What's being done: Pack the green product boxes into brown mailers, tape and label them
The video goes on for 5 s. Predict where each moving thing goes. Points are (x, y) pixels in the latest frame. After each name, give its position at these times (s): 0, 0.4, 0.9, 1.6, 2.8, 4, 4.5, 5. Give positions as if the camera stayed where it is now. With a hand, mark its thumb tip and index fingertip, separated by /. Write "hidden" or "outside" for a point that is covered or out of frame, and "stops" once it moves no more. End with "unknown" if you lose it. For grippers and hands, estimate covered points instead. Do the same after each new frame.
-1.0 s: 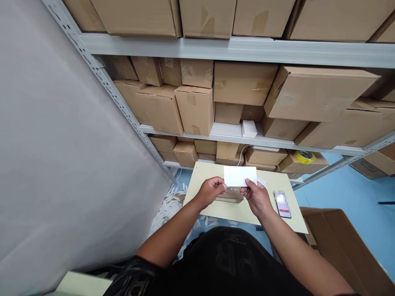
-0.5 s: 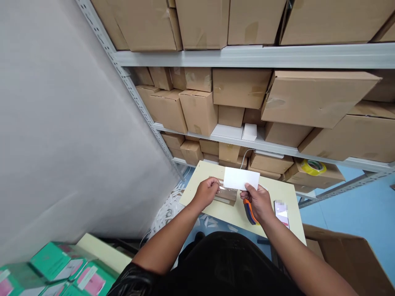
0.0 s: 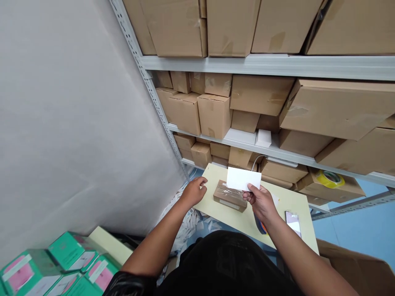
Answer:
white shipping label: (244, 180) (220, 178) (223, 174) (231, 172) (220, 177) (217, 175) (213, 178) (227, 178)
left hand: (207, 186)/(208, 184) (206, 172)/(206, 175) (207, 168)/(208, 171) (221, 175)/(223, 180) (223, 182)/(224, 185) unknown
right hand: (248, 184)/(247, 186) (226, 180)/(228, 185) (230, 175)/(232, 182) (237, 181)/(233, 171) (225, 189)/(224, 180) (227, 177)/(227, 179) (221, 183)/(224, 182) (236, 183)/(239, 184)

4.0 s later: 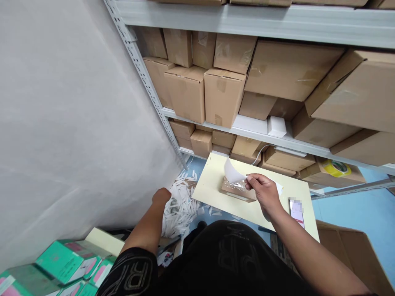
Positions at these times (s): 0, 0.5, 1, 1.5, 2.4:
white shipping label: (235, 173) (226, 175) (241, 174) (243, 180) (239, 183)
right hand: (248, 177)/(245, 178) (239, 182)/(240, 179) (253, 180)/(254, 180) (252, 187)/(251, 187) (251, 190)/(249, 188)

